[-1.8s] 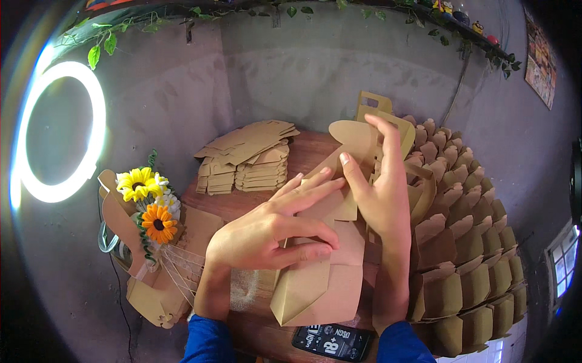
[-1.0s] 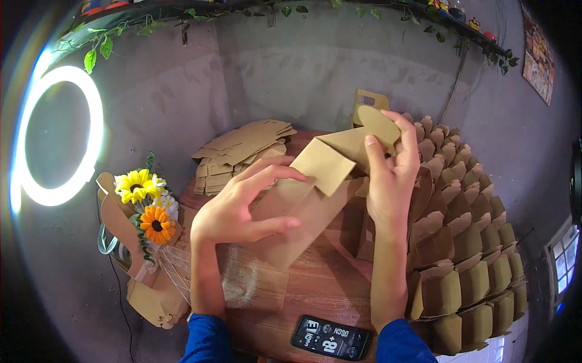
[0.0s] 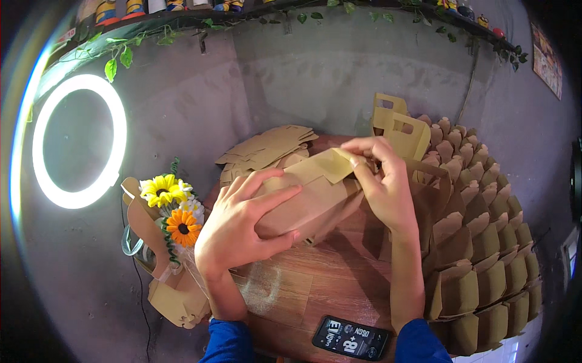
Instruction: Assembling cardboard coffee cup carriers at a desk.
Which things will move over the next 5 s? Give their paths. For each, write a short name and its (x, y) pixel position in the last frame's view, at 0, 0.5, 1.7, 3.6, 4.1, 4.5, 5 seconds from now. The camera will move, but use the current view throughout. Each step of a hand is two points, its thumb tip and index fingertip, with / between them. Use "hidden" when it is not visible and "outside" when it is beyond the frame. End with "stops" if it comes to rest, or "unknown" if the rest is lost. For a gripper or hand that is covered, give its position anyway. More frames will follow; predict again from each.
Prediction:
brown cardboard cup carrier: (305, 195) (297, 215) (324, 223) (323, 144) (363, 134) (361, 129) (363, 122)
left hand: (292, 236)/(296, 190) (290, 251)/(300, 201) (284, 252)/(296, 209) (216, 153)/(183, 120) (107, 199)/(109, 149) (83, 215)/(90, 170) (74, 219)/(75, 188)
right hand: (357, 161)/(349, 149) (348, 204)/(338, 191) (312, 226)/(331, 181) (325, 179)/(333, 172) (360, 160)/(362, 147) (358, 166)/(350, 146) (355, 156)/(351, 137)

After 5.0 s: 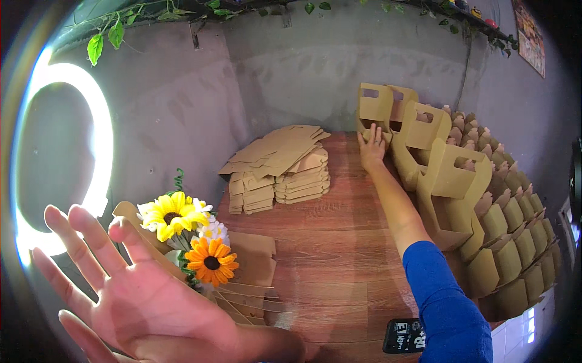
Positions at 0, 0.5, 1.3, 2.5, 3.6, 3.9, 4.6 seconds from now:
brown cardboard cup carrier: (276, 149) (276, 149) (276, 149) (280, 156) (283, 123) (275, 104) (255, 133)
right hand: (366, 152)/(360, 132) (322, 143)/(318, 128) (275, 177)/(277, 163) (284, 169)/(297, 145) (322, 114)/(322, 109) (329, 95)/(326, 92) (365, 171)/(360, 140)

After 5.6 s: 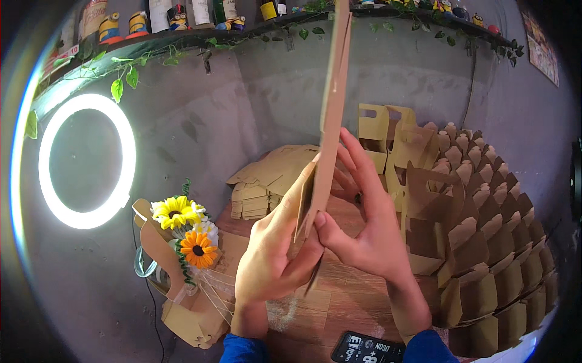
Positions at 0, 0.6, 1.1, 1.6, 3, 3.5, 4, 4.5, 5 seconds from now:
brown cardboard cup carrier: (326, 154) (315, 163) (320, 185) (323, 207) (328, 251) (328, 252) (330, 262) (332, 257) (326, 250)
left hand: (318, 224)/(317, 195) (304, 217)/(302, 162) (289, 215)/(265, 146) (284, 184)/(295, 199) (273, 203)/(273, 225) (326, 226)/(321, 230) (344, 261)/(343, 254) (358, 280)/(359, 272) (337, 216)/(323, 222)
right hand: (318, 217)/(344, 130) (324, 197)/(334, 156) (349, 188)/(359, 170) (355, 185)/(348, 158) (371, 280)/(352, 263) (354, 285)/(343, 274) (359, 249)/(351, 238) (344, 190)/(326, 170) (400, 310)/(383, 288)

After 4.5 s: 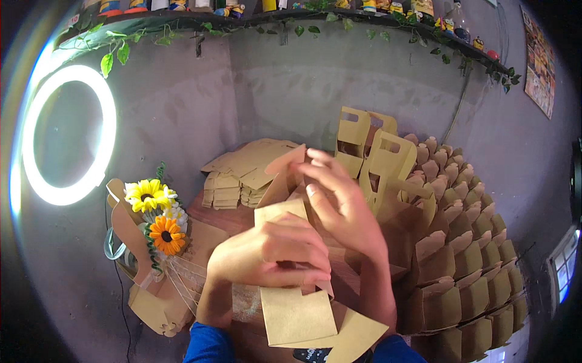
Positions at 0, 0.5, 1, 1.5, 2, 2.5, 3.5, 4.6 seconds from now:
brown cardboard cup carrier: (296, 254) (292, 245) (297, 248) (303, 243) (306, 248) (297, 256) (295, 269) (260, 264)
left hand: (320, 280)/(321, 272) (304, 214)/(290, 219) (298, 202)/(285, 210) (307, 203)/(295, 219) (315, 215)/(304, 224) (306, 238)/(301, 239) (316, 256)/(295, 247) (225, 150)/(237, 198)
right hand: (314, 188)/(298, 167) (360, 314)/(343, 291) (313, 227)/(321, 207) (320, 215)/(326, 206) (315, 218)/(319, 204) (313, 188)/(314, 154) (324, 249)/(312, 235) (320, 299)/(275, 197)

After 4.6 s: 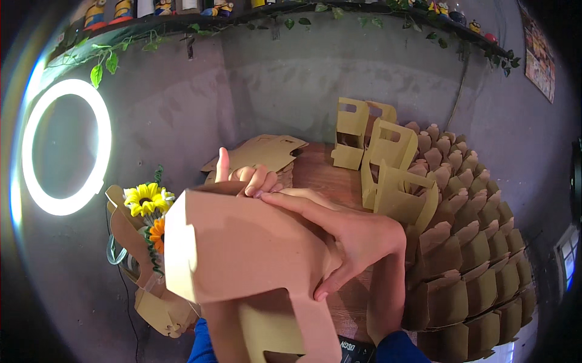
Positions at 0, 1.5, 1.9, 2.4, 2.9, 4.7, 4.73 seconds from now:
brown cardboard cup carrier: (259, 263) (305, 147) (331, 169) (337, 175) (349, 172) stops
left hand: (220, 149)/(234, 198) (301, 182)/(292, 159) (315, 204)/(306, 186) (300, 214)/(283, 188) (318, 220)/(303, 187) (327, 212)/(325, 188) (327, 212)/(325, 188)
right hand: (319, 299)/(268, 195) (312, 182)/(339, 161) (288, 232)/(302, 206) (279, 239)/(295, 222) (275, 238)/(286, 213) (263, 264)/(268, 246) (263, 265)/(268, 247)

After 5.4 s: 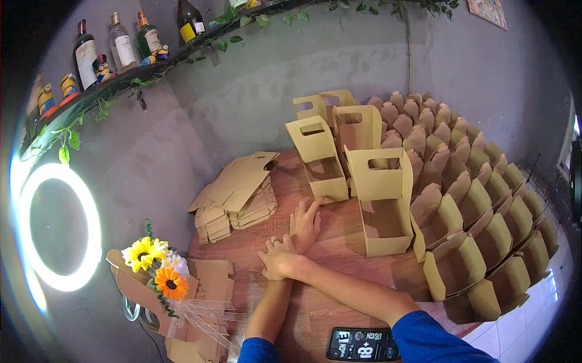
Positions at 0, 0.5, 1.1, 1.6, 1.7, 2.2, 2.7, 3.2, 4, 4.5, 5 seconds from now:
brown cardboard cup carrier: (235, 181) (235, 181) (235, 181) (240, 169) (242, 170) (247, 207) (269, 215) (284, 206) (283, 199) (282, 229) (272, 219)
left hand: (317, 214)/(320, 198) (280, 205)/(267, 199) (238, 209)/(235, 194) (212, 180)/(211, 167) (219, 173)/(219, 166) (229, 173)/(242, 181) (274, 195)/(262, 169) (299, 201)/(274, 183) (295, 226)/(269, 184) (173, 226)/(212, 218) (188, 181)/(214, 182)
right hand: (264, 272)/(266, 254) (253, 250)/(250, 234) (276, 234)/(281, 211) (256, 216)/(266, 178) (251, 217)/(263, 168) (254, 216)/(245, 175) (289, 162)/(274, 185) (304, 155)/(278, 167) (318, 149)/(297, 174) (319, 162)/(322, 189) (293, 203)/(286, 145)

